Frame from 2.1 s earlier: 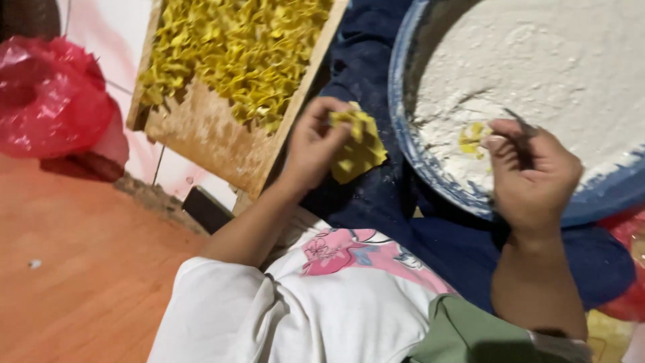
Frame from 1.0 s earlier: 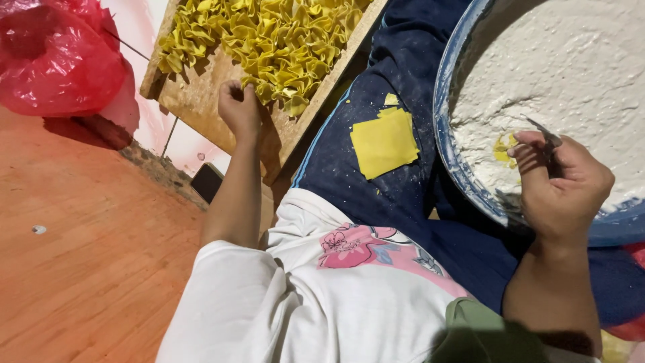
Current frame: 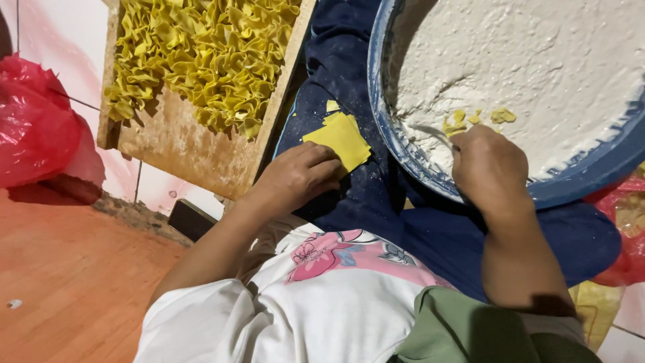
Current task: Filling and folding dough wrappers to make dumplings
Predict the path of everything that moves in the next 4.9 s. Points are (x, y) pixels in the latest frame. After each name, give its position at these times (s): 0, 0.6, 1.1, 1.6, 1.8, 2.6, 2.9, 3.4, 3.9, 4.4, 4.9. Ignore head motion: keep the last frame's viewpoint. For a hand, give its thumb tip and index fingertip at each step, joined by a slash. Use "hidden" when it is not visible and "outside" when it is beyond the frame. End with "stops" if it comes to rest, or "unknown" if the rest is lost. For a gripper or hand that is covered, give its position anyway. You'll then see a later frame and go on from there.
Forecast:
metal fork: (447, 140) (440, 159) (444, 145) (445, 140) (447, 142) (446, 148) (443, 143) (446, 132) (422, 140) (471, 116) (439, 137)
yellow dough wrapper: (338, 144) (343, 138) (318, 131) (376, 135) (397, 137) (400, 136) (379, 138) (342, 112) (392, 126) (345, 91) (348, 101)
left hand: (342, 182)/(341, 169) (328, 156)/(329, 156) (288, 126)/(296, 126) (367, 140)/(364, 101) (391, 145)/(386, 99) (405, 155)/(401, 153) (360, 133)/(359, 137) (329, 106)/(335, 93) (369, 105)/(388, 103) (313, 77)/(333, 72) (320, 86)/(339, 82)
right hand: (454, 149)/(457, 155) (456, 158)/(447, 157) (449, 155)/(446, 151) (427, 153)/(433, 148) (421, 150)/(424, 141) (420, 154)/(419, 156) (413, 147)/(418, 146) (439, 142)/(423, 153) (430, 149)/(431, 129) (479, 136)/(477, 116) (442, 142)/(439, 142)

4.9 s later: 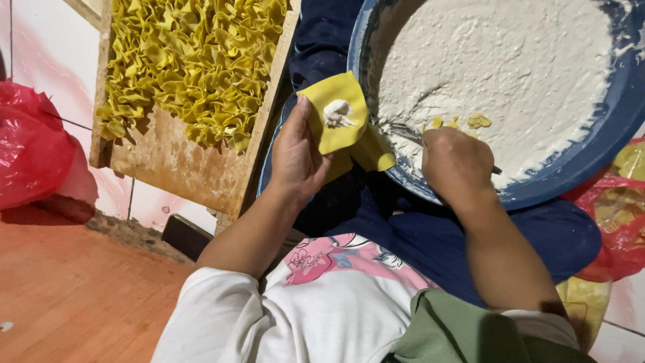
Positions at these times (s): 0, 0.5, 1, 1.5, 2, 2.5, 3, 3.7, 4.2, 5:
metal fork: (423, 142) (408, 134) (421, 146) (425, 173) (437, 160) (433, 178) (452, 155) (448, 149) (429, 151) (462, 134)
yellow dough wrapper: (335, 112) (362, 121) (367, 126) (391, 152) (394, 153) (405, 163) (403, 151) (405, 155) (416, 156) (189, 147)
left hand: (305, 99)/(322, 94) (332, 108)/(350, 105) (335, 103)/(357, 108) (387, 131)/(414, 139) (382, 146)/(401, 134) (403, 159)/(403, 143) (390, 150)/(394, 135) (401, 157)/(400, 140) (407, 164)/(416, 144) (193, 145)/(187, 147)
right hand: (426, 147)/(424, 147) (419, 145)/(414, 134) (398, 157)/(411, 127) (405, 173)/(410, 151) (415, 157)/(418, 145) (407, 168)/(410, 158) (433, 151)/(432, 136) (426, 151)/(425, 149) (411, 149)/(418, 149) (453, 129)/(457, 123)

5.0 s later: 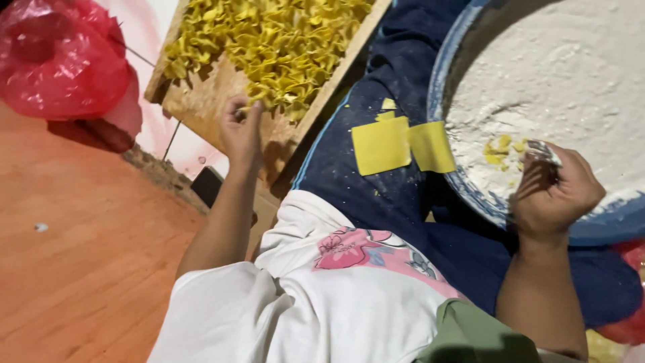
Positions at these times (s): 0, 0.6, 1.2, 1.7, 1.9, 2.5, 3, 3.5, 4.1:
metal fork: (540, 156) (547, 154) (513, 150) (489, 170) (500, 179) (485, 175) (480, 179) (507, 165) (503, 161)
yellow dough wrapper: (252, 103) (239, 89) hidden hidden hidden hidden hidden hidden hidden
yellow dough wrapper: (431, 147) (431, 147) (431, 147) (436, 138) (434, 139) (426, 120) (409, 110) (434, 116) (436, 106)
left hand: (257, 102)/(250, 103) (235, 93)/(232, 91) (341, 107)/(346, 112) (451, 171)/(448, 168) (448, 170)/(445, 168) (405, 95)/(410, 94) (394, 82)/(409, 83) (422, 89)/(443, 79) (414, 82)/(437, 82)
right hand: (533, 148)/(536, 144) (542, 144)/(533, 147) (523, 166)/(517, 148) (499, 185)/(493, 179) (512, 193)/(504, 185) (493, 182)/(489, 174) (488, 186)/(482, 178) (510, 178)/(514, 165) (512, 175)/(508, 165)

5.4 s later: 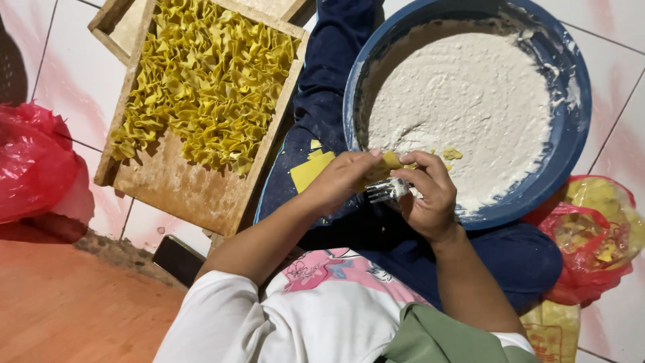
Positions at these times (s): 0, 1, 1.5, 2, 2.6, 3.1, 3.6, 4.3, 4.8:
metal fork: (396, 189) (431, 187) (429, 178) (455, 158) (432, 164) (453, 149) (435, 150) (427, 153) (429, 160)
yellow dough wrapper: (386, 163) (409, 166) (404, 165) (412, 164) (418, 165) (305, 144) (168, 154) hidden hidden
yellow dough wrapper: (310, 172) (310, 172) (310, 172) (310, 172) (310, 172) (310, 172) (310, 172) (310, 172) (326, 176)
left hand: (386, 140)/(391, 166) (407, 165)/(411, 154) (403, 166)/(406, 154) (400, 164)/(402, 151) (407, 174)/(419, 154) (308, 149)/(299, 140) (169, 155)/(166, 155) (227, 142)/(227, 128) (323, 196)/(324, 195)
right hand: (394, 181)/(392, 173) (408, 168)/(414, 161) (417, 169)/(412, 156) (434, 157)/(429, 158) (419, 166)/(421, 160) (431, 154)/(431, 148) (418, 151)/(416, 149) (434, 166)/(430, 157) (440, 173)/(435, 163)

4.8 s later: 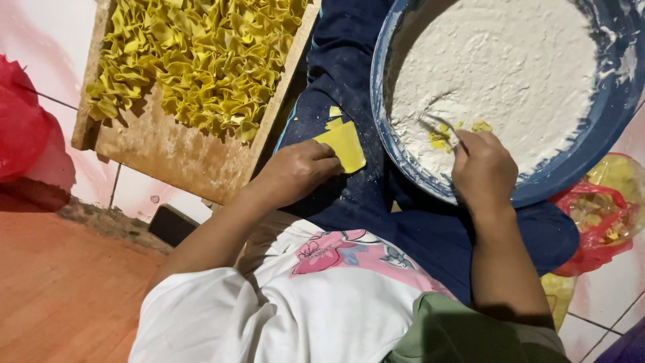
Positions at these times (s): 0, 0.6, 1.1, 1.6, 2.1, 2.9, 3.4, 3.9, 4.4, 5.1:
metal fork: (451, 131) (437, 141) (429, 133) (421, 142) (412, 151) (427, 147) (468, 144) (448, 162) (472, 143) (467, 138)
yellow dough wrapper: (342, 147) (345, 142) (333, 115) (345, 113) (380, 120) (399, 142) (422, 136) (426, 143) (426, 145) (435, 143)
left hand: (338, 169)/(338, 168) (335, 158)/(334, 159) (300, 93)/(319, 93) (335, 102)/(345, 87) (356, 102)/(370, 99) (399, 108)/(414, 124) (412, 138)/(423, 129) (427, 151)/(427, 136) (416, 145)/(421, 129) (425, 149)/(435, 128)
right hand: (461, 145)/(457, 134) (442, 150)/(437, 142) (436, 141)/(433, 133) (428, 148)/(425, 137) (419, 160)/(420, 147) (414, 145)/(424, 136) (442, 138)/(450, 135) (432, 160)/(433, 143) (451, 143)/(450, 141) (426, 162)/(442, 137)

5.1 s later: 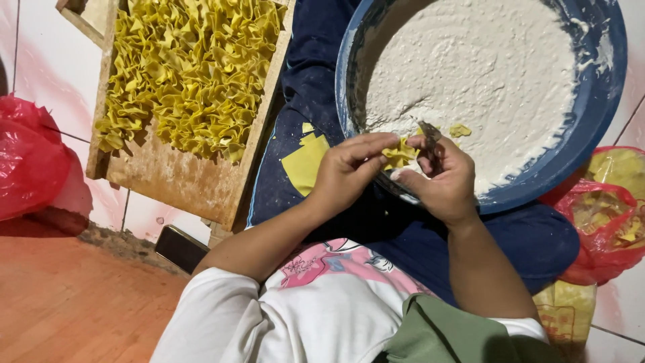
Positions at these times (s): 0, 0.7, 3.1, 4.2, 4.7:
metal fork: (433, 146) (407, 146) (398, 148) (417, 157) (400, 164)
yellow dough wrapper: (400, 153) (386, 155) hidden hidden hidden
yellow dough wrapper: (305, 164) (305, 164) (305, 164) (311, 136) (320, 131)
left hand: (390, 160)/(396, 139) (379, 165)/(386, 137) (151, 118)/(131, 106) (283, 123)/(288, 122) (301, 123)/(314, 106)
right hand: (395, 173)/(410, 147) (397, 152)/(399, 147) (405, 156)/(393, 142) (425, 166)/(420, 155) (406, 166)/(402, 161)

